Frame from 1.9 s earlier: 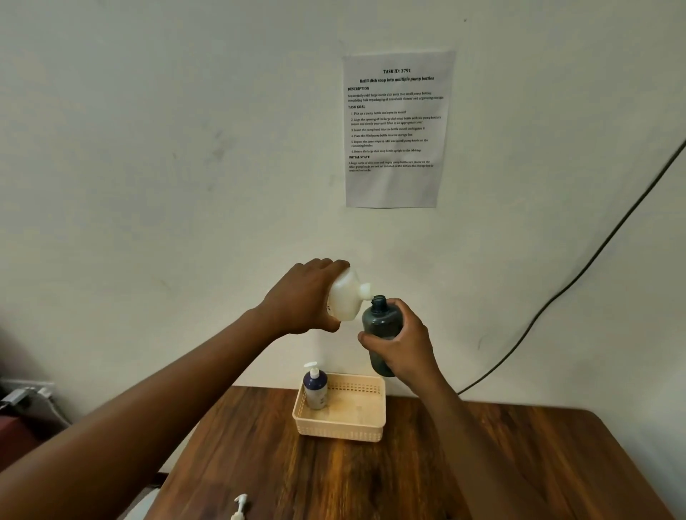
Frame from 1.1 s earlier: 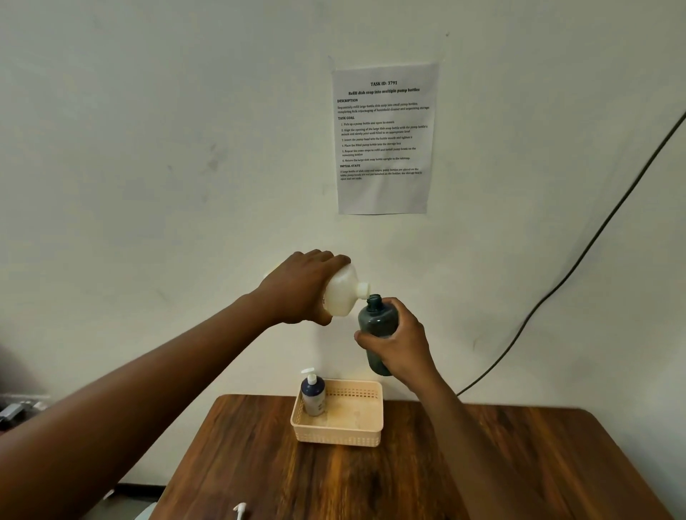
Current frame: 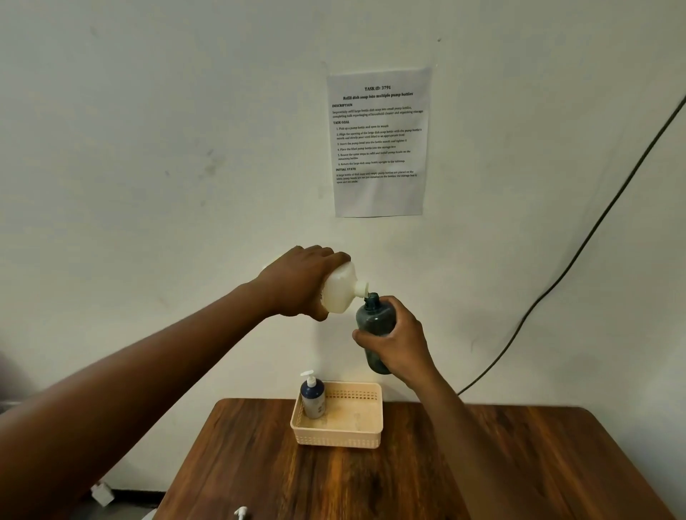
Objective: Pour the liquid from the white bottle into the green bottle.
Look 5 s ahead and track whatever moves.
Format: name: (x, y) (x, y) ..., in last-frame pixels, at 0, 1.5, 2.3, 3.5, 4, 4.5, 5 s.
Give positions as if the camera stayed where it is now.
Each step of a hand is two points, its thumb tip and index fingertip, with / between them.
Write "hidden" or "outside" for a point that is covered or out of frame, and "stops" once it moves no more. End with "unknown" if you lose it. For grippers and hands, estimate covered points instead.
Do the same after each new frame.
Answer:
large white plastic bottle: (333, 286) (333, 282) (332, 280) (329, 275) stops
left hand: (326, 311)/(344, 264) (324, 307)/(345, 258) (323, 303)/(344, 256) (318, 297)/(342, 250) (317, 294)/(343, 247) stops

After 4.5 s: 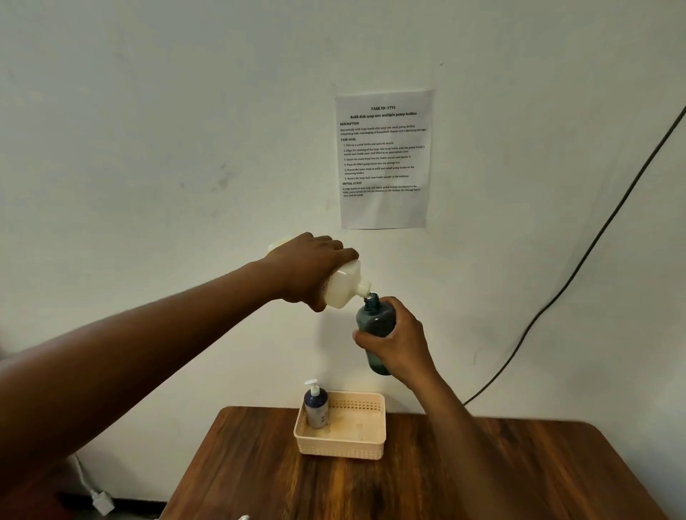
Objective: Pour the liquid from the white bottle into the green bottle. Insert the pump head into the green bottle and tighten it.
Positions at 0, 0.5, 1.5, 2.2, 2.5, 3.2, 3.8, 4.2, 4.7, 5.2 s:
large white plastic bottle: (336, 283) (336, 280) (338, 276) (340, 275) (342, 273) (340, 273) (323, 291) (298, 336) (267, 431) (257, 500)
dark green bottle: (376, 332) (376, 332) (377, 332) (378, 330) (377, 330) (374, 329) (367, 338) (359, 353) (337, 388) (316, 405)
left hand: (323, 301)/(350, 257) (321, 299)/(350, 256) (321, 294)/(351, 255) (320, 290)/(354, 252) (320, 288)/(355, 252) (318, 289)/(353, 253) (322, 317)/(329, 271) (318, 354)/(303, 308) (282, 451)/(268, 410) outside/(253, 480)
right hand: (352, 331)/(372, 301) (351, 329)/(372, 300) (352, 327)/(374, 299) (352, 325)/(374, 299) (352, 325)/(374, 298) (349, 325)/(371, 297) (340, 333)/(364, 306) (331, 351)/(357, 323) (311, 394)/(331, 359) (291, 411)/(313, 377)

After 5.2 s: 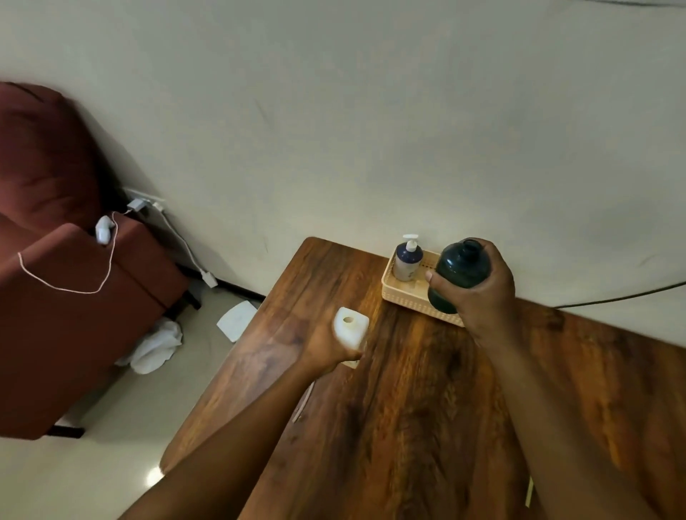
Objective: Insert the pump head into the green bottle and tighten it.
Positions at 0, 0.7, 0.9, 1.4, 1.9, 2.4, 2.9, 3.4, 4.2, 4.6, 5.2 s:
large white plastic bottle: (349, 333) (343, 357) (345, 356) stops
dark green bottle: (459, 276) (456, 284) (473, 287) (621, 342) outside outside outside (604, 330) (565, 213) (577, 199) (597, 192)
dark green pump head with yellow tube: (530, 490) (530, 490) (530, 490) (530, 490) (530, 490) (605, 490) (577, 397) (562, 267) outside hidden hidden
left hand: (363, 358)/(347, 317) (358, 380)/(338, 339) (367, 374)/(338, 319) (462, 368)/(433, 308) (575, 441)/(565, 383) (564, 448)/(559, 427) (533, 404)/(533, 381) (489, 262)/(504, 233) outside outside outside
right hand: (423, 274)/(461, 239) (425, 281)/(463, 251) (439, 283)/(479, 253) (575, 330)/(633, 305) outside outside (646, 404)/outside (553, 328)/(600, 296) (520, 202)/(576, 163) (531, 181)/(590, 143) (558, 161)/(607, 132)

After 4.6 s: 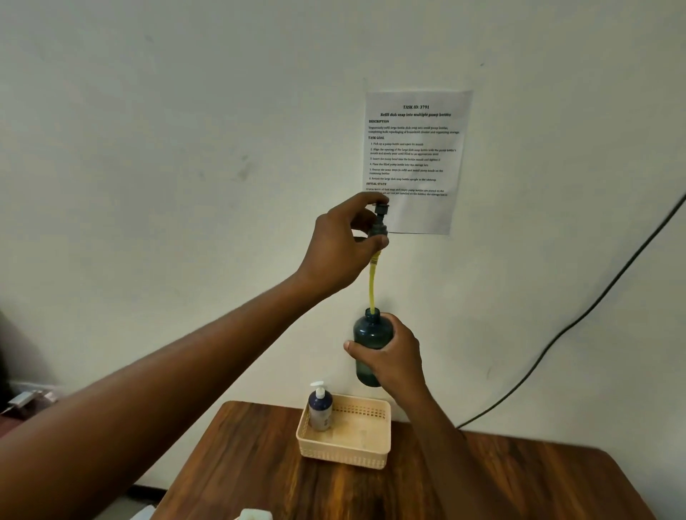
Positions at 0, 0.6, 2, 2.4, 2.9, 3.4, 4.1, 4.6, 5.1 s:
dark green bottle: (373, 346) (383, 340) (391, 337) (392, 336) (393, 337) (400, 337) (401, 334) (405, 332) (402, 341)
dark green pump head with yellow tube: (378, 228) (387, 286) (396, 284) (397, 281) (397, 282) (407, 278) (406, 275) (411, 272) (407, 285)
left hand: (384, 237)/(384, 199) (389, 296)/(387, 256) (389, 297)/(396, 285) (402, 293)/(390, 283) (394, 292)/(401, 293) (403, 287)/(412, 285) (403, 285)/(408, 279) (412, 281)/(403, 275) (399, 296)/(415, 284)
right hand: (344, 340)/(372, 314) (354, 326)/(380, 306) (362, 322)/(390, 304) (363, 319)/(391, 299) (364, 325)/(386, 300) (373, 326)/(389, 303) (370, 322)/(390, 298) (375, 319)/(394, 294) (372, 327)/(389, 302)

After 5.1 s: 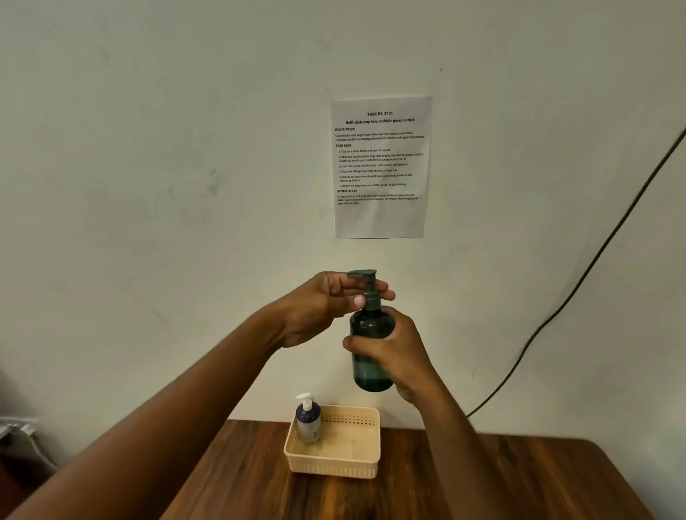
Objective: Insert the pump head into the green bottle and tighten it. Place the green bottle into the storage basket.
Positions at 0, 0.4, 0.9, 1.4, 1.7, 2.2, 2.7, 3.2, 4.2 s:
dark green bottle: (373, 348) (373, 343) (376, 346) (375, 346) (373, 352) (368, 358) (346, 376) (333, 395) (330, 424)
dark green pump head with yellow tube: (370, 293) (367, 287) (371, 286) (372, 284) (368, 289) (363, 308) (342, 338) (330, 369) (332, 406)
left hand: (367, 303)/(383, 290) (379, 296)/(376, 292) (366, 297)/(385, 282) (371, 291)/(379, 294) (368, 293)/(378, 299) (334, 304)/(333, 283) (309, 360)/(298, 323) (299, 399)/(288, 366) (282, 426)/(269, 401)
right hand: (342, 337)/(359, 310) (340, 330)/(361, 305) (347, 340)/(353, 312) (345, 334)/(360, 306) (345, 346)/(347, 321) (338, 352)/(353, 323) (319, 371)/(338, 344) (312, 397)/(330, 372) (318, 432)/(328, 407)

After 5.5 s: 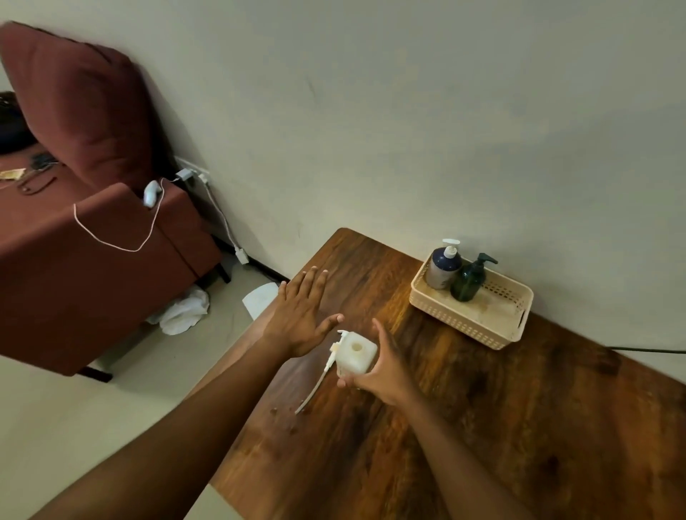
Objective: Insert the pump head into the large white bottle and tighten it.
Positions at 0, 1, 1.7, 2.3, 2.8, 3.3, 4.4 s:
large white plastic bottle: (356, 357) (403, 356) (500, 340) outside outside outside outside
white pump head with tube: (332, 357) hidden (386, 352) (623, 132) hidden hidden outside
left hand: (341, 310)/(324, 269) (352, 341)/(352, 332) (429, 298)/(433, 296) (664, 111)/outside unknown
right hand: (333, 380)/(373, 318) (388, 365)/(417, 335) (484, 345)/(532, 313) outside outside outside outside

